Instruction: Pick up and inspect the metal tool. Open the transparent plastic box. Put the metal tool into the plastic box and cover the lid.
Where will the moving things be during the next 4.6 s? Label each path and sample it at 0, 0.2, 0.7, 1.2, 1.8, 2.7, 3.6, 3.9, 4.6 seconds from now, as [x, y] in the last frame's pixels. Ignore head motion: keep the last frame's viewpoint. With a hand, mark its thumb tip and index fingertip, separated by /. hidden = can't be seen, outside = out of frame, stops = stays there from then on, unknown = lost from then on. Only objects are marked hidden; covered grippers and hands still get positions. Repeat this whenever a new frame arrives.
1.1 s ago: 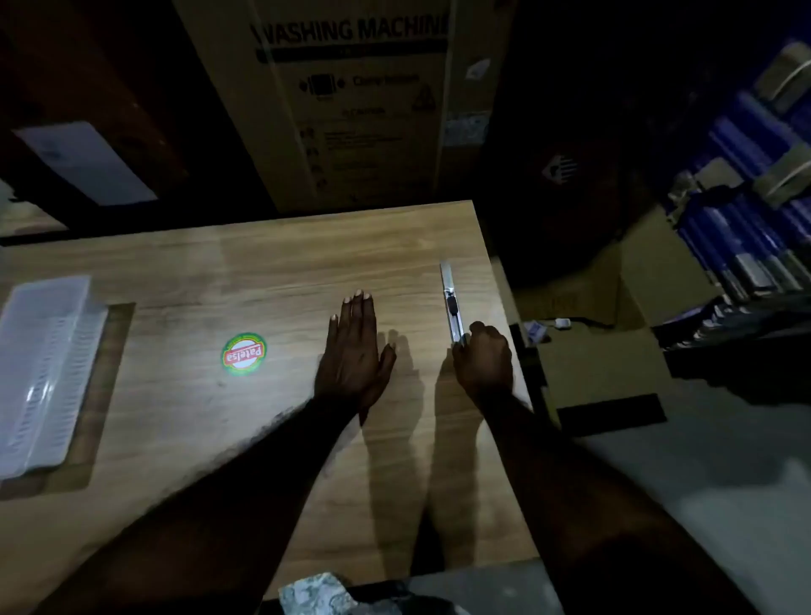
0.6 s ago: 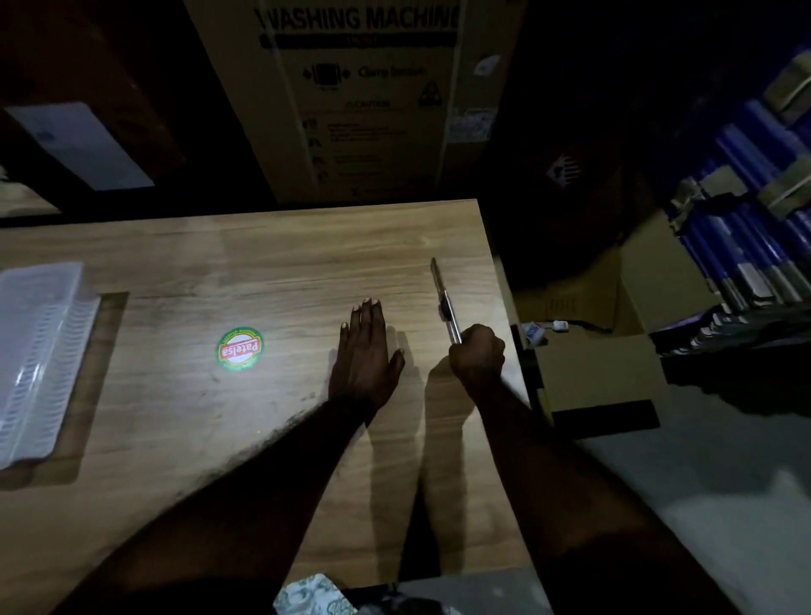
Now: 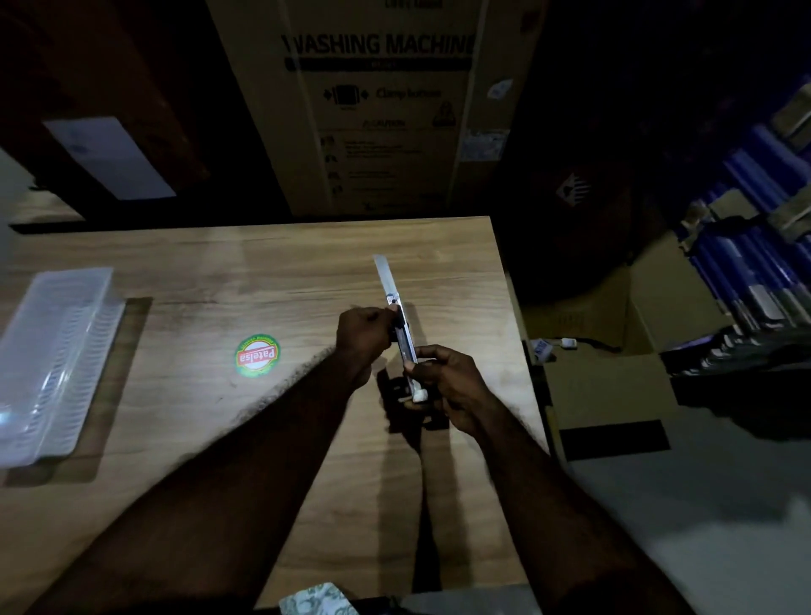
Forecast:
metal utility knife: [404, 340] [399, 343] [395, 328] [369, 332] [337, 316] [150, 371] [79, 379] [67, 377] [26, 334]
transparent plastic box with hinged lid: [57, 365] [57, 365] [57, 365] [57, 365] [57, 365] [57, 365] [78, 365] [65, 368] [47, 369]
left hand: [398, 307]/[404, 321] [397, 334]/[401, 327] [392, 329]/[395, 310] [364, 315]/[370, 308] [332, 295]/[340, 283] [86, 358]/[79, 347] [44, 372]/[11, 338] outside outside
right hand: [404, 369]/[404, 360] [399, 367]/[398, 360] [393, 344]/[390, 343] [374, 365]/[369, 353] [342, 350]/[343, 339] [166, 404]/[164, 392] [74, 406]/[71, 400] [57, 402]/[65, 397] [28, 356]/[42, 359]

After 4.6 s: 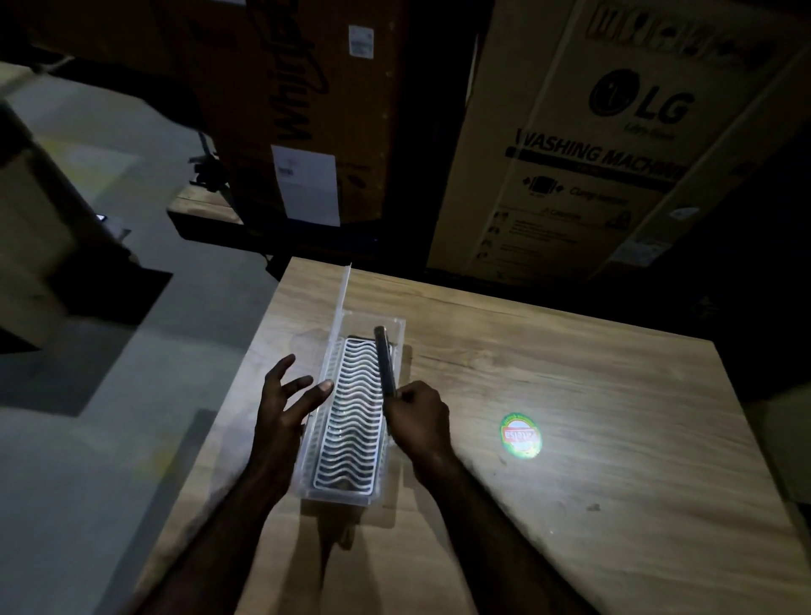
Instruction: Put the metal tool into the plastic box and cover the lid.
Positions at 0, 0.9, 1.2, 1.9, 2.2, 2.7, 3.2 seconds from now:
metal utility knife: [387, 380] [368, 387] [369, 388] [379, 410] [383, 420] hidden hidden
left hand: [326, 387]/[302, 351] [331, 386]/[303, 348] [337, 385]/[305, 347] [346, 389]/[307, 351] [380, 401]/[322, 361] [402, 431]/[358, 389] [403, 433]/[367, 397]
right hand: [388, 403]/[388, 406] [350, 417]/[348, 418] [357, 414]/[353, 419] [381, 393]/[378, 382] [398, 402]/[397, 397] [408, 416]/[399, 401] [403, 411]/[396, 401]

